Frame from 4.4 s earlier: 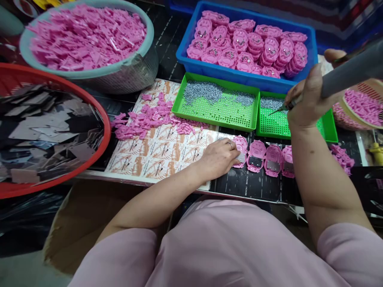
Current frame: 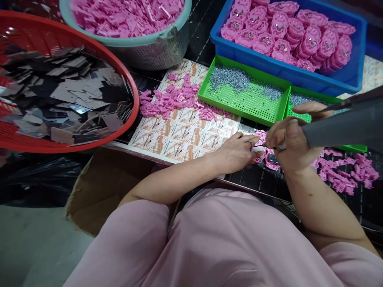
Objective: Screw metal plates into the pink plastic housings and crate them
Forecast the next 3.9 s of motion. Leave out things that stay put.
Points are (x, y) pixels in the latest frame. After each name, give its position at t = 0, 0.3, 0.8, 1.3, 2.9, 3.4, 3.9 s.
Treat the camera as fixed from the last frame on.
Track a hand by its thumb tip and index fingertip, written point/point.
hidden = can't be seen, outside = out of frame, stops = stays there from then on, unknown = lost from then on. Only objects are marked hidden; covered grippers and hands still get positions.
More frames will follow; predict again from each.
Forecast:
grey electric screwdriver: hidden (376, 129) outside hidden hidden hidden hidden
left hand: (257, 160)/(261, 155) (256, 161)/(260, 154) (278, 175)/(290, 158) (278, 186)/(293, 175) (233, 183)/(240, 159) (243, 141)/(251, 129) (289, 132)/(306, 129)

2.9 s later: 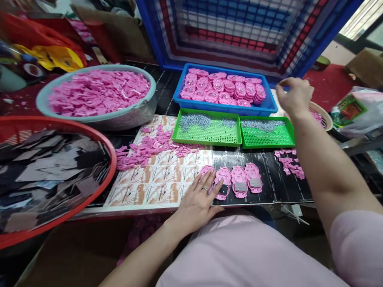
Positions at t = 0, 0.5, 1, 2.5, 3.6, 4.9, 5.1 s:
left hand: (224, 207)/(223, 182) (218, 165)/(221, 154) (251, 146)/(261, 141) (212, 177)/(213, 166) (214, 174)/(215, 164) (231, 205)/(230, 188) (231, 206)/(231, 189)

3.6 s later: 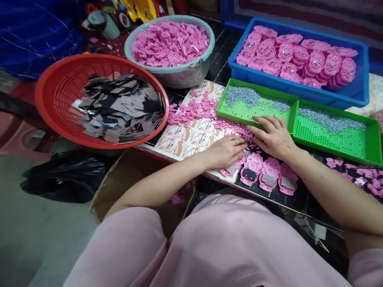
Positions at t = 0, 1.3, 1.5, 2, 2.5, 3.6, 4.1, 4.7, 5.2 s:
left hand: (245, 155)/(248, 146) (252, 190)/(256, 175) (252, 191)/(256, 176) (250, 189)/(254, 175) (251, 189)/(256, 174) (255, 193)/(258, 176) stops
right hand: (254, 139)/(248, 128) (236, 149)/(238, 152) (235, 150)/(237, 153) (243, 143)/(244, 143) (285, 152)/(282, 151) (252, 147)/(252, 147) (265, 142)/(262, 138) (250, 155)/(252, 156) (251, 155)/(255, 156)

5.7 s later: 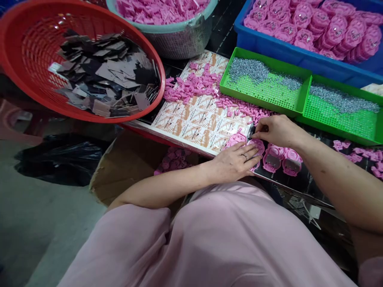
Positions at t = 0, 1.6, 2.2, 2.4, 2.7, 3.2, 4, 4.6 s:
left hand: (256, 173)/(260, 157) (273, 167)/(278, 161) (285, 178)/(297, 164) (285, 177)/(294, 164) (287, 173)/(294, 164) (284, 172)/(293, 163) (284, 170)/(293, 166) (287, 170)/(294, 166)
right hand: (253, 136)/(257, 135) (266, 132)/(264, 132) (299, 136)/(297, 137) (289, 137)/(289, 139) (285, 136)/(286, 139) (308, 135)/(305, 133) (316, 151)/(310, 146) (313, 162)/(310, 157)

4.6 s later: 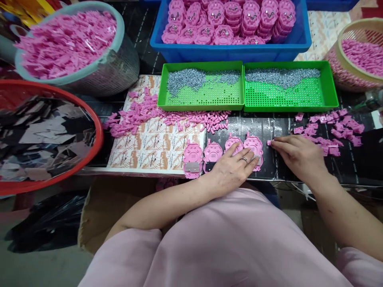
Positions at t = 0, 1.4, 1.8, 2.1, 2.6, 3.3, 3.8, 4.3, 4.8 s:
small pink plastic clip: (270, 143) (254, 140) stops
small pink plastic clip: hidden hidden (289, 122) (250, 144) (242, 142) (237, 143) (232, 142) (236, 143) (236, 143)
left hand: (251, 166)/(259, 159) (253, 166)/(259, 159) (246, 157)/(252, 151) (247, 151)/(247, 154) (228, 165)/(232, 160) (229, 170)/(237, 162) (234, 170)/(237, 160) (230, 168)/(237, 161) (221, 163)/(226, 166)
right hand: (276, 147)/(273, 143) (295, 118)/(301, 119) (290, 125)/(289, 126) (256, 152)/(253, 147) (248, 146)/(240, 143) (243, 142)/(239, 144) (236, 143)/(237, 140) (288, 131)/(288, 123) (229, 169)/(226, 165)

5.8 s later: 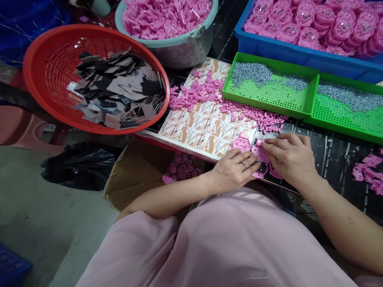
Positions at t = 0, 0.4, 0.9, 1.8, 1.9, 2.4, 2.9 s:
small pink plastic clip: hidden hidden hidden (222, 109) (231, 119) (243, 145) (244, 144)
left hand: (256, 176)/(260, 164) (257, 176)/(260, 164) (257, 176)/(261, 166) (226, 113)/(220, 111) (236, 121)/(232, 120) (250, 145)/(251, 137) (238, 166)/(240, 153)
right hand: (265, 149)/(262, 145) (266, 148)/(262, 146) (262, 155)/(262, 147) (261, 144)/(257, 136) (253, 141)/(251, 130) (255, 157)/(246, 150) (256, 150)/(254, 145)

